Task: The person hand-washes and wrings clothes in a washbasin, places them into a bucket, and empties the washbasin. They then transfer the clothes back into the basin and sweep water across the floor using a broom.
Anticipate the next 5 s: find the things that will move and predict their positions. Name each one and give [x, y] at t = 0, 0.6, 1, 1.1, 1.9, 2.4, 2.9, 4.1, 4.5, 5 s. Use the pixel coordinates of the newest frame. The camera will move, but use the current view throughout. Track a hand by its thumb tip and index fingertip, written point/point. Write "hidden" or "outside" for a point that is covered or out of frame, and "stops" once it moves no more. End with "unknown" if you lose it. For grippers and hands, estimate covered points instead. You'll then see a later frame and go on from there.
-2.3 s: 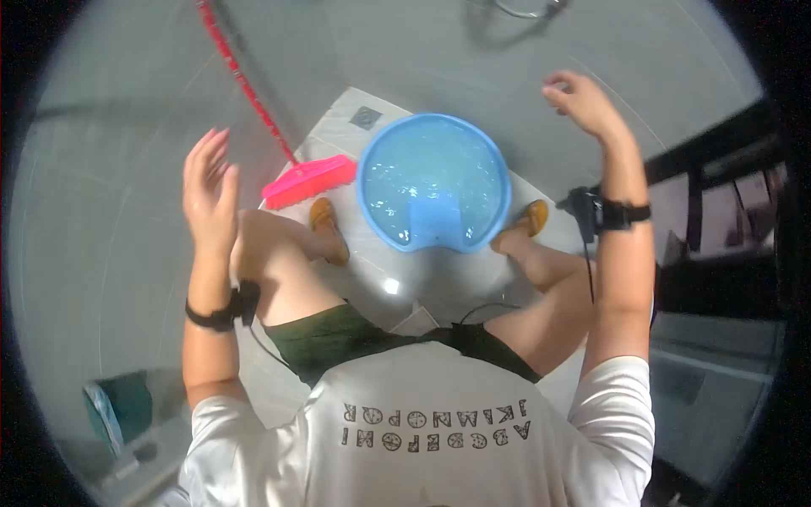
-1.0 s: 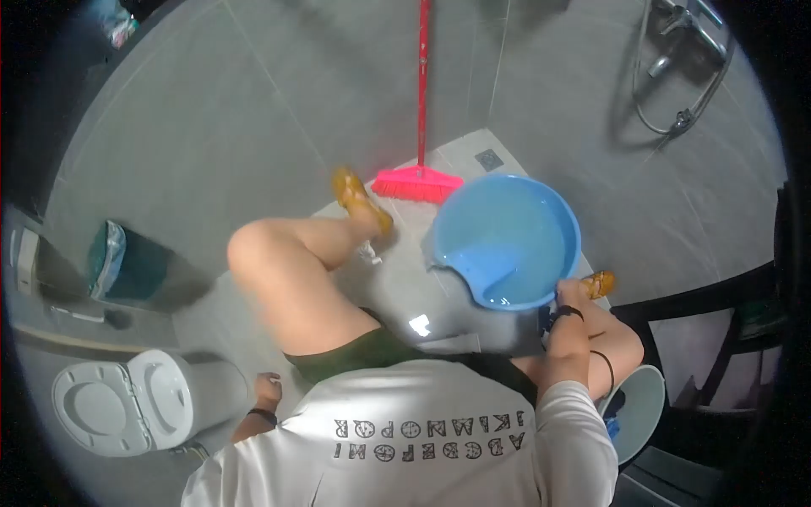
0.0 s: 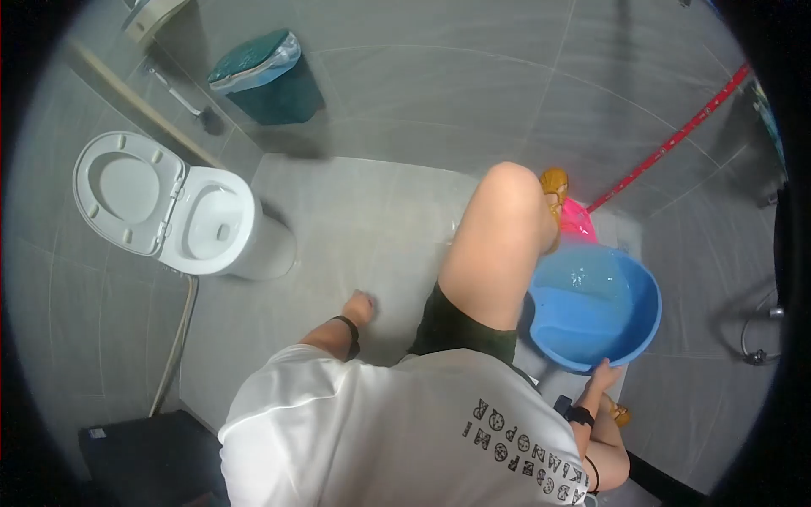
blue plastic washbasin: [594, 308] [572, 269] [567, 251] [569, 252] [606, 323] [609, 335] stops
left hand: [371, 304]/[372, 302] [364, 319]/[365, 319] [370, 317]/[370, 319] [369, 316]/[368, 319] [373, 263]/[380, 257] [606, 160]/[605, 150] [708, 258]/[710, 256] [701, 340]/[701, 346] [670, 328]/[666, 332] [593, 280]/[592, 275]
right hand: [605, 356]/[615, 350] [574, 304]/[588, 298] [552, 278]/[564, 276] [558, 278]/[569, 277] [604, 374]/[602, 376] unknown

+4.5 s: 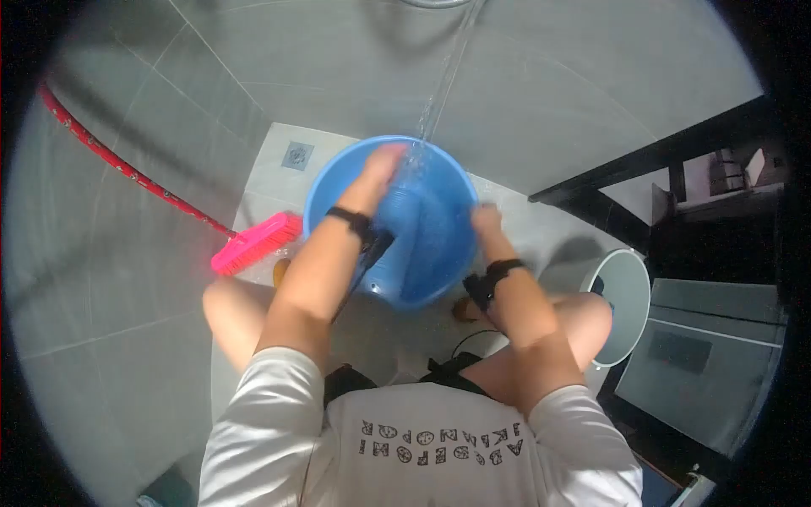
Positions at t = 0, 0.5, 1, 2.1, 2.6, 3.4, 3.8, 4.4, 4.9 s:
blue plastic washbasin: [393, 219] [387, 211] [377, 213] [466, 223] [453, 224] [423, 218] [420, 230] [430, 238] [430, 238]
bright blue and navy clothes: [598, 289] [598, 289] [598, 289] [598, 289] [598, 289] [598, 289] [598, 289] [598, 289] [572, 323]
left hand: [395, 145]/[401, 147] [312, 250]/[309, 242] [331, 256]/[316, 243] [383, 271]/[386, 268] [380, 298]/[378, 296] [358, 273]/[347, 262] [350, 248]/[342, 234] [383, 256]/[375, 209] [374, 231]/[372, 203]
right hand: [475, 208]/[483, 200] [452, 239]/[469, 239] [452, 260]/[452, 255] [499, 228]/[516, 197] [431, 188]/[430, 186] [607, 303]/[617, 280] [571, 319]/[584, 305] [557, 334]/[560, 320] [558, 316]/[579, 304]

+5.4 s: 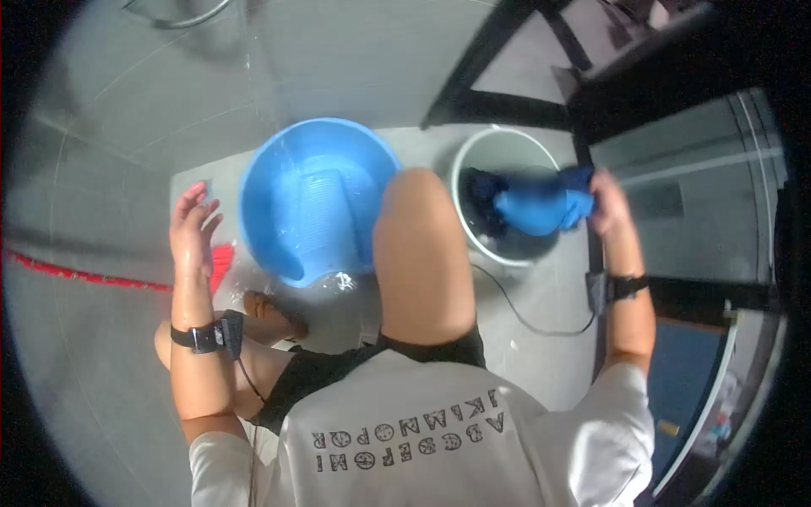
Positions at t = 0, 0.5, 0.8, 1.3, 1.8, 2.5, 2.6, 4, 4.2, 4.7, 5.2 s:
bright blue and navy clothes: [542, 205] [398, 63] [319, 179] stops
black and green printed clothes: [483, 198] [483, 198] [483, 198] [483, 198] [483, 197] [555, 176] [581, 150] [367, 164] [361, 145] stops
left hand: [203, 204]/[203, 183] [190, 205]/[187, 189] [186, 210]/[182, 194] [188, 211]/[184, 198] [212, 194]/[205, 181] [177, 211]/[175, 189] [174, 214]/[173, 192] [180, 208]/[178, 187] [182, 204]/[183, 184] [188, 208]/[186, 194] [199, 213]/[193, 204]
right hand: [589, 180]/[586, 171] outside [422, 66]/[420, 60] [505, 193]/[510, 203] [489, 196]/[500, 198] [621, 137]/[617, 119] [661, 100]/[659, 91] [429, 148]/[436, 128] [432, 99]/[425, 89] [495, 214]/[504, 199] [481, 206]/[488, 197]

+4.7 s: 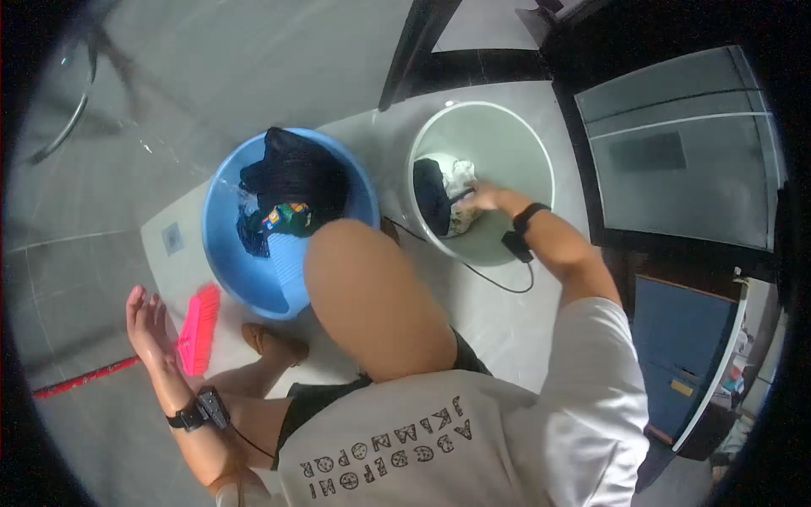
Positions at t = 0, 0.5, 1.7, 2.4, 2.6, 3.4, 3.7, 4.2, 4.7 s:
navy, white and cream clothes bundle: [438, 196] [438, 189] [164, 186] [272, 251] stops
white garment: [461, 175] [461, 175] [461, 175] [313, 163] [287, 206] stops
red garment: hidden [461, 196] [461, 196] [461, 196] [461, 196] [447, 211] [464, 189] hidden [230, 302]
left hand: [140, 301]/[136, 284] [153, 297]/[147, 287] [125, 322]/[118, 300] [131, 312]/[126, 291] [138, 303]/[133, 284] [150, 297]/[144, 284] [142, 316]/[134, 297] [128, 348]/[117, 331] unknown
right hand: [457, 202]/[468, 179] [445, 190]/[452, 177] [58, 228]/[78, 173] [307, 190]/[312, 150] [411, 127]/[414, 122] [455, 204]/[457, 199] [502, 154]/[499, 151] unknown

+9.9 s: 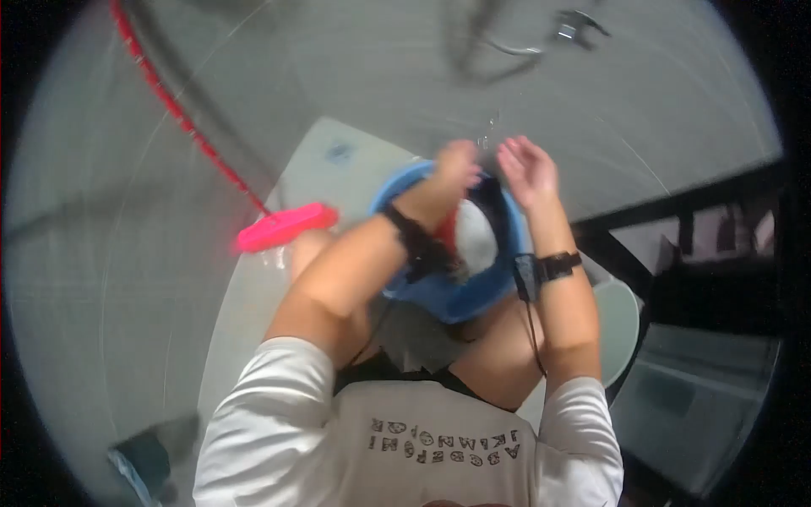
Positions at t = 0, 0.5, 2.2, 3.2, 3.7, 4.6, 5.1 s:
pink broom with red handle: [286, 227] [286, 227] [286, 227] [286, 227] [286, 227] [286, 224] [275, 260]
left hand: [471, 143]/[472, 142] [478, 126]/[471, 128] [294, 215]/[333, 230] [500, 188]/[519, 166] [492, 123]/[496, 116] [188, 73]/[176, 78] unknown
right hand: [528, 139]/[518, 134] [503, 130]/[497, 125] [556, 224]/[551, 173] [486, 194]/[491, 145] [504, 125]/[495, 120] [494, 147]/[488, 139] [323, 171]/[321, 173]

